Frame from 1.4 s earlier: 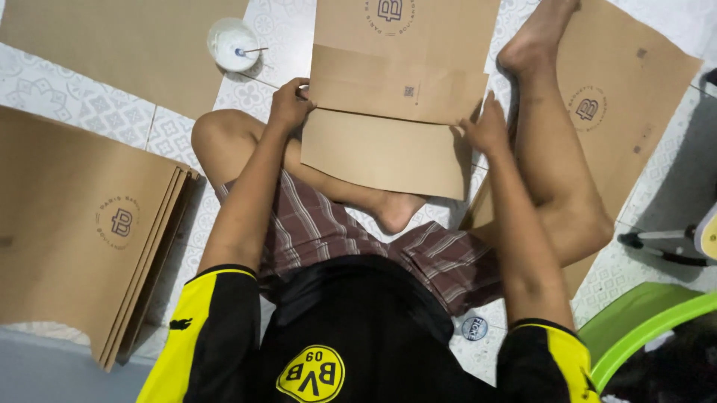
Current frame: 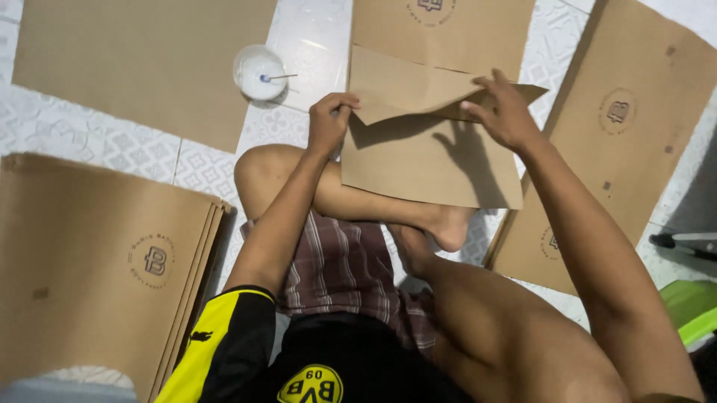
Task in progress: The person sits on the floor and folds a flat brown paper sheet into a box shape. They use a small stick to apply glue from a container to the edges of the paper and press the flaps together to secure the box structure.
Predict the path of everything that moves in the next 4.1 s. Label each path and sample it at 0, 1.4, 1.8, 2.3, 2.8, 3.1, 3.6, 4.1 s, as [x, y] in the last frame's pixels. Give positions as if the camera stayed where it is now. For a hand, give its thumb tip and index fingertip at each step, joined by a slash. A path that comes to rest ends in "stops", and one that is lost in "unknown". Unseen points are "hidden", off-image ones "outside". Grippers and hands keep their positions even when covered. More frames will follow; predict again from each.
plastic glue cup: [260, 73] [260, 73] [260, 73] [288, 59] [297, 58] [297, 58] [304, 62] [305, 64]
small blue-tipped glue stick: [279, 77] [279, 77] [279, 75] [298, 62] [308, 53] [310, 55] [314, 73] [315, 79]
left hand: [349, 105]/[358, 108] [369, 112]/[364, 108] [258, 92]/[254, 99] [286, 79]/[285, 84] [294, 80]/[293, 83] [292, 79]/[292, 83] [298, 84]/[297, 84] [297, 85]/[297, 87]
right hand: [464, 106]/[473, 81] [302, 73]/[291, 51] [298, 70]/[292, 68] [323, 56]/[323, 57] [342, 56]/[341, 60] [341, 52]/[341, 58] [330, 68]/[333, 69] [331, 75]/[334, 75]

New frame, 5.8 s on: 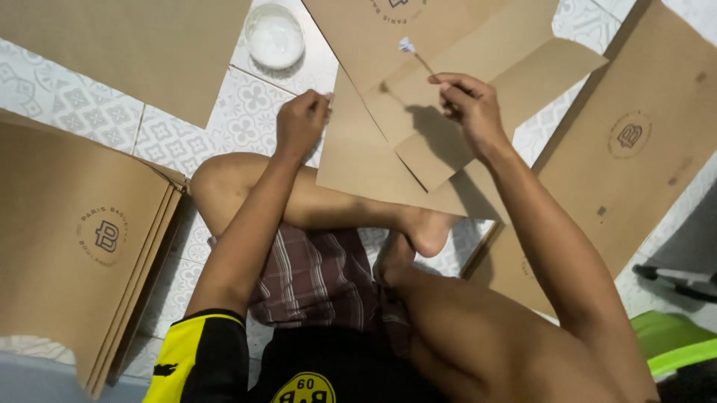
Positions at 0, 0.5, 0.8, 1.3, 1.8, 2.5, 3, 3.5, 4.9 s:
small blue-tipped glue stick: [421, 60] [458, 88] [499, 52] outside outside [525, 3] [501, 20] [505, 14] [441, 59]
left hand: [328, 98]/[319, 115] [367, 108]/[370, 75] [369, 104]/[371, 72] [369, 99]/[369, 69] [369, 99]/[370, 67] [369, 99]/[370, 68] [367, 100]/[370, 68] stops
right hand: [441, 88]/[431, 81] [474, 109]/[464, 110] [517, 69]/[506, 71] [553, 13]/[539, 16] [553, 14]/[543, 15] [542, 22]/[535, 32] [517, 39]/[518, 43] [524, 32]/[528, 39] [457, 76]/[460, 80]

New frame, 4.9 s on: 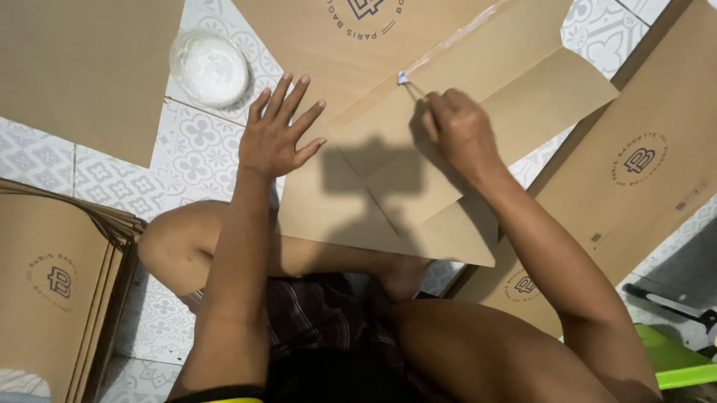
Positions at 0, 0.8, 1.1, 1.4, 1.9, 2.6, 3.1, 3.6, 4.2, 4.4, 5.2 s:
small blue-tipped glue stick: [414, 88] [384, 120] [424, 91] [421, 91] [426, 90] [407, 107] [414, 102] [384, 119] [338, 150] [363, 130] [347, 140]
right hand: [434, 110]/[437, 116] [402, 143]/[404, 149] [438, 115]/[438, 105] [434, 116]/[434, 105] [439, 106]/[438, 103] [414, 125]/[416, 125] [421, 119]/[422, 121] [391, 139]/[392, 142] [346, 164]/[347, 164] [373, 144]/[373, 144] [355, 160]/[356, 161]

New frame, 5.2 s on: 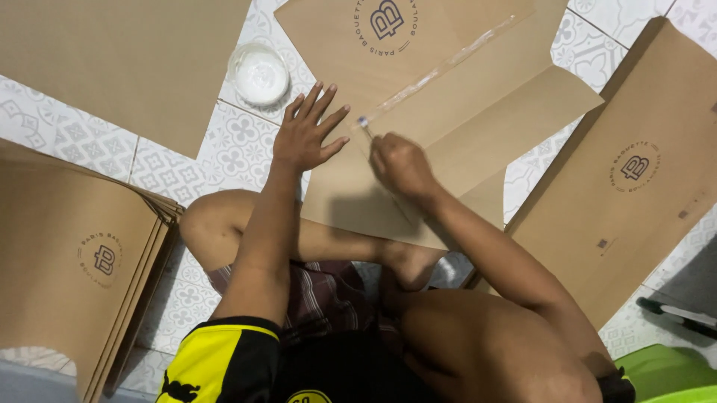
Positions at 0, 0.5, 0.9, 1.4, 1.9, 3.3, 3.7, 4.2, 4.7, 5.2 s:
small blue-tipped glue stick: [369, 130] [371, 132] [402, 109] [461, 71] [491, 48] [540, 15] [528, 23] [540, 13] [507, 37] [498, 48]
right hand: [375, 147]/[375, 149] [377, 144]/[379, 150] [412, 124]/[411, 132] [469, 82]/[466, 88] [500, 58]/[497, 63] [553, 32]/[550, 44] [539, 60]/[542, 60] [561, 41]/[561, 48] [519, 53]/[528, 73] [512, 59]/[502, 62]

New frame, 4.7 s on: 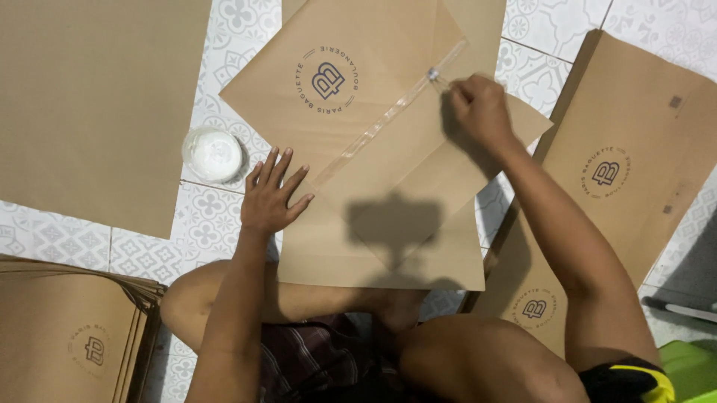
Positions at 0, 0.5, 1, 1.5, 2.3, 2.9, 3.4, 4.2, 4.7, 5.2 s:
small blue-tipped glue stick: [441, 81] [433, 94] [459, 60] [475, 51] [438, 84] [356, 156] [361, 153] [467, 51] [472, 55] [464, 61]
right hand: [456, 93]/[468, 110] [447, 103]/[440, 105] [477, 76]/[478, 103] [495, 70]/[504, 86] [452, 98]/[460, 117] [367, 167]/[365, 164] [372, 165]/[370, 161] [484, 59]/[473, 67] [484, 62]/[479, 61] [474, 72]/[467, 71]

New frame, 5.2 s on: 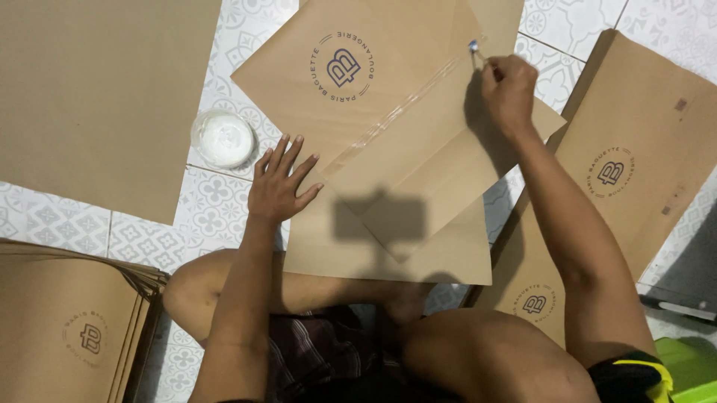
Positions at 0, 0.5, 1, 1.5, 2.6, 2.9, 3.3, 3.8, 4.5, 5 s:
brown paper bag sheet with logo: [398, 110] [396, 107] [397, 110] [395, 110] [398, 109] [397, 109] [396, 110] [396, 110] [393, 108] [388, 124]
small blue-tipped glue stick: [481, 55] [381, 140] [346, 169] [342, 171] [366, 151] [408, 118] [452, 76] [496, 37] [235, 138] [237, 149]
left hand: [322, 181]/[317, 155] [323, 182]/[316, 155] [322, 185]/[317, 156] [322, 185]/[315, 157] [323, 185]/[317, 156] [322, 184]/[317, 156] [322, 181]/[316, 155] [321, 182]/[316, 156] [318, 187]/[294, 178] [322, 193]/[310, 156]
right hand: [490, 67]/[484, 66] [389, 152]/[387, 149] [358, 179]/[357, 177] [352, 182]/[350, 182] [378, 161]/[377, 161] [422, 126]/[420, 125] [466, 85]/[459, 85] [511, 45]/[498, 56] [237, 141]/[245, 121] [523, 107]/[549, 92]

